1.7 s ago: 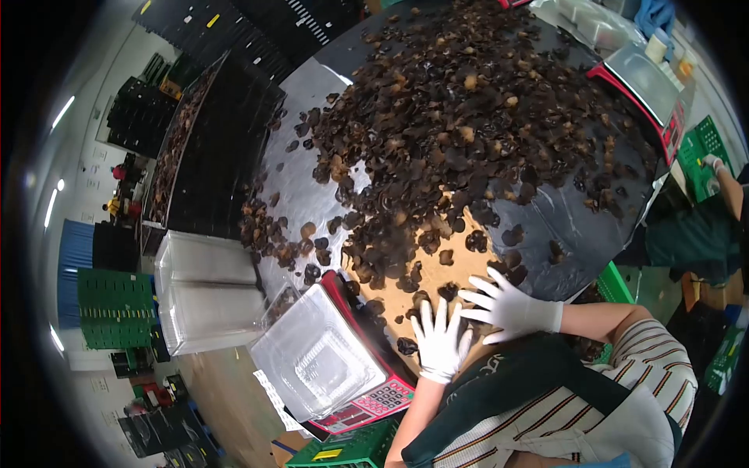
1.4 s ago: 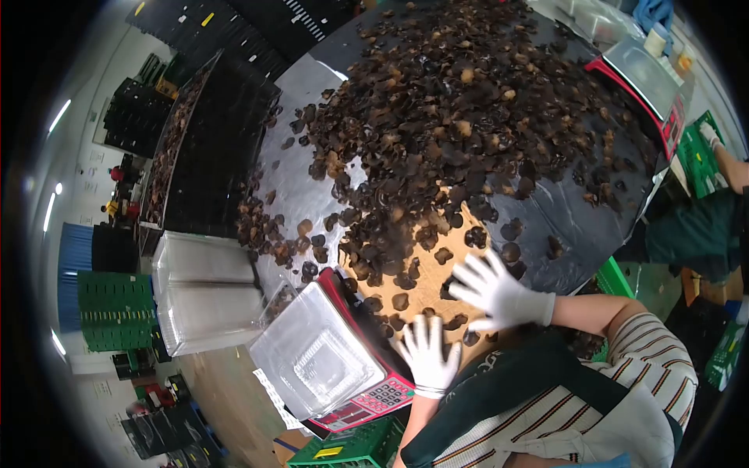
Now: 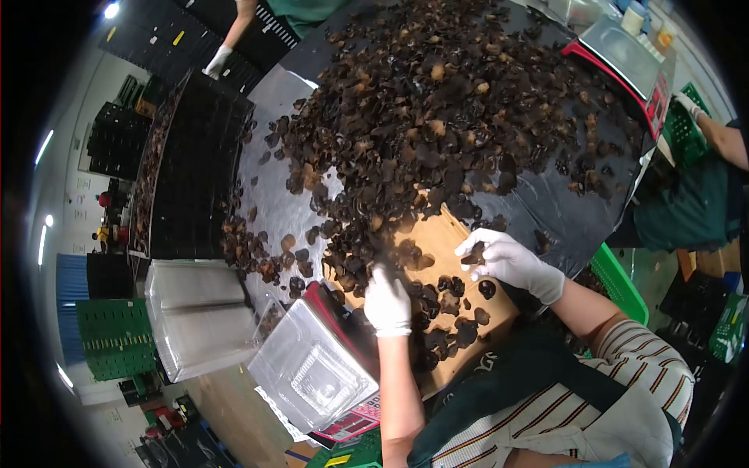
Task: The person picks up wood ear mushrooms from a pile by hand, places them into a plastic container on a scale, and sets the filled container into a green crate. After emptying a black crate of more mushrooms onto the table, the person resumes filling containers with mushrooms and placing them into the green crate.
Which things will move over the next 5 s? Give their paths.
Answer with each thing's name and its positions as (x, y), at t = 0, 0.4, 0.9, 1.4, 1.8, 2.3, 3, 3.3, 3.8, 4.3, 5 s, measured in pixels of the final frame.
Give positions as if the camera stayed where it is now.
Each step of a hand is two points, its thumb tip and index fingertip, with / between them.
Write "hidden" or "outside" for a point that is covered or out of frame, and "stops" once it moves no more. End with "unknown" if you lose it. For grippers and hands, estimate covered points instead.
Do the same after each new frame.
handful of wood ear mushrooms: hidden (425, 308) (438, 313) (410, 266) (428, 267) (449, 268) (425, 344) (422, 318) (428, 312) (356, 301) hidden
left hand: (395, 280)/(382, 267) (428, 311)/(410, 293) (441, 327)/(421, 292) (412, 269)/(405, 253) (471, 254)/(464, 232) (449, 259)/(448, 252) (412, 327)/(410, 334) (435, 309)/(421, 294) (442, 311)/(436, 303) (364, 294)/(340, 286) (368, 297)/(345, 286)
right hand: (485, 261)/(466, 250) (457, 290)/(444, 273) (453, 320)/(445, 301) (483, 202)/(481, 193) (514, 216)/(511, 209) (537, 269)/(537, 259) (513, 303)/(505, 292) (483, 285)/(485, 282) (478, 278)/(473, 277) (544, 162)/(543, 153) (605, 153)/(604, 146)

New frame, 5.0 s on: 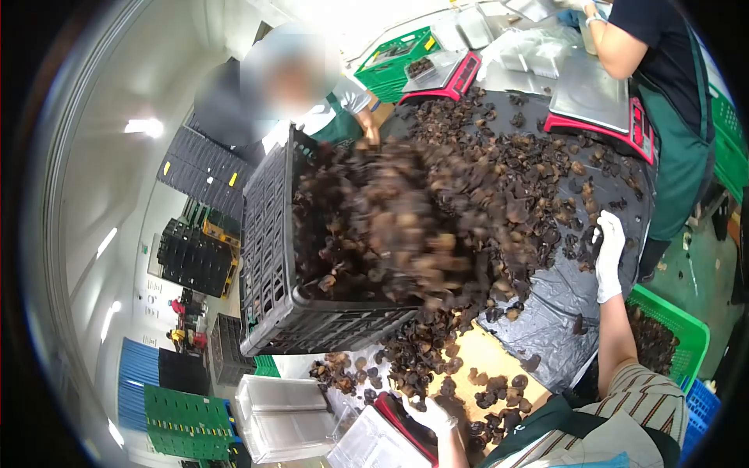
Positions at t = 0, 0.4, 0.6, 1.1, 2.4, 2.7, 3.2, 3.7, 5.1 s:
right hand: (602, 219)/(601, 212) (611, 208)/(611, 200) (605, 210)/(604, 203) (606, 212)/(605, 204) (607, 214)/(605, 207) (607, 213)/(604, 205) (588, 219)/(585, 212) (576, 218)/(573, 213) (580, 218)/(576, 210)

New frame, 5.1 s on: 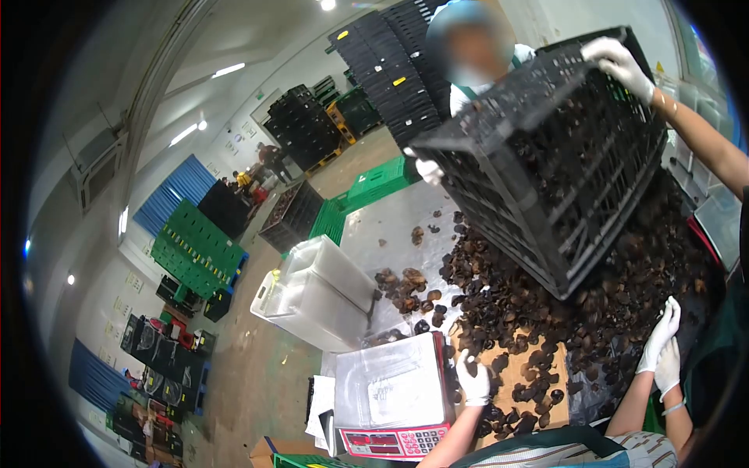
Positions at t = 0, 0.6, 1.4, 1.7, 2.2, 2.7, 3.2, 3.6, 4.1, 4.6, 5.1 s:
handful of wood ear mushrooms: (472, 366) (467, 368) (462, 375) hidden hidden hidden hidden hidden hidden (384, 394) (395, 388)
left hand: (479, 365)/(466, 351) (480, 363)/(463, 352) (475, 368)/(455, 353) (519, 396)/(516, 371) (518, 422)/(527, 407) (525, 416)/(531, 405) (537, 413)/(541, 403) (532, 413)/(538, 406) (510, 429)/(517, 418) (400, 390)/(389, 379) (517, 415)/(518, 396)
right hand: (669, 305)/(670, 297) (666, 306)/(666, 302) (624, 322)/(620, 318) (544, 376)/(537, 364) (517, 411)/(511, 397) (517, 437)/(507, 425) (536, 442)/(527, 431) (538, 425)/(528, 424) (513, 444)/(513, 418) (557, 404)/(556, 389) (545, 432)/(537, 426)

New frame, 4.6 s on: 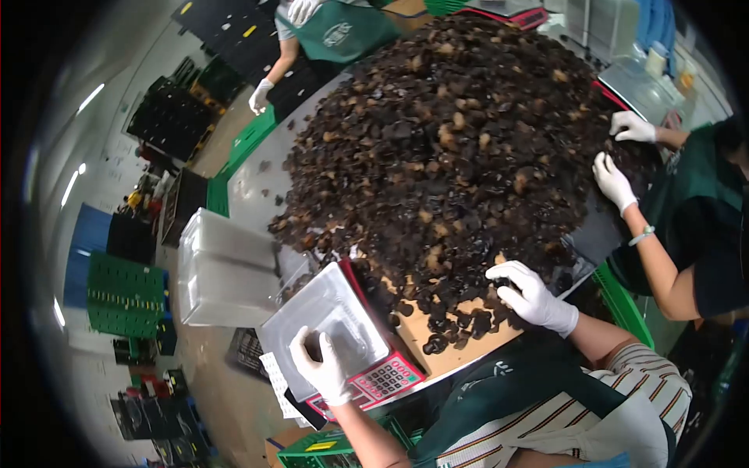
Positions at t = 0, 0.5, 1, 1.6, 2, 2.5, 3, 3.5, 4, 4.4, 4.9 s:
left hand: (324, 336)/(308, 329) (464, 317)/(455, 296) (459, 355)/(430, 332) (453, 361)/(427, 334) (457, 361)/(437, 335) (443, 349)/(431, 332) (441, 330)/(434, 319) (471, 332)/(462, 312) (502, 342)/(492, 330) (466, 305)/(459, 286) (461, 351)/(438, 335)
right hand: (502, 291)/(493, 275) (505, 324)/(493, 322) (493, 293)/(494, 286) (477, 341)/(470, 336) (457, 331)/(454, 327) (513, 311)/(514, 308) (519, 325)/(518, 325) (510, 360)/(508, 350) (513, 343)/(511, 335) (500, 306)/(493, 278) (501, 325)/(495, 316)

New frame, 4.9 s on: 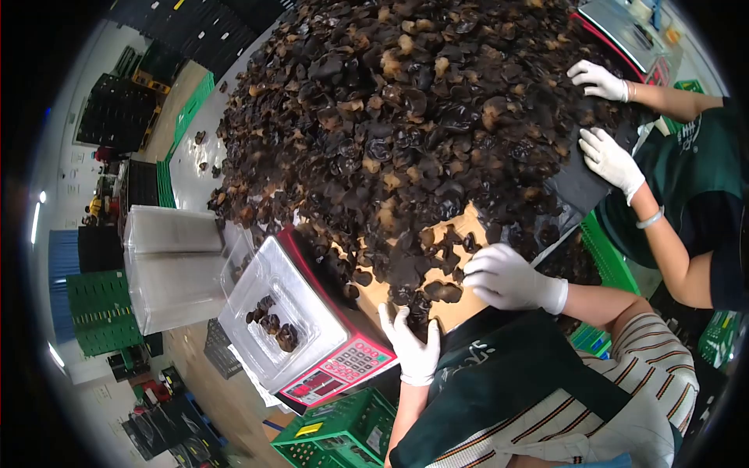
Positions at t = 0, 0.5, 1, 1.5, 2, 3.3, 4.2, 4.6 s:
dark clump of wood ear mushrooms: hidden hidden hidden hidden hidden (450, 240) (458, 236) (479, 252)
left hand: (432, 323)/(404, 307) (424, 286)/(403, 261) (394, 282)/(383, 277) (404, 269)/(402, 266) (396, 279)/(402, 271) (259, 330)/(239, 326) (380, 278)/(375, 266) (379, 291)/(374, 277)
right hand: (477, 293)/(469, 283) (461, 300)/(456, 291) (447, 276)/(432, 266) (462, 232)/(454, 234) (460, 230)/(448, 227) (461, 249)/(451, 236) (468, 220)/(444, 213) (478, 238)/(463, 248)

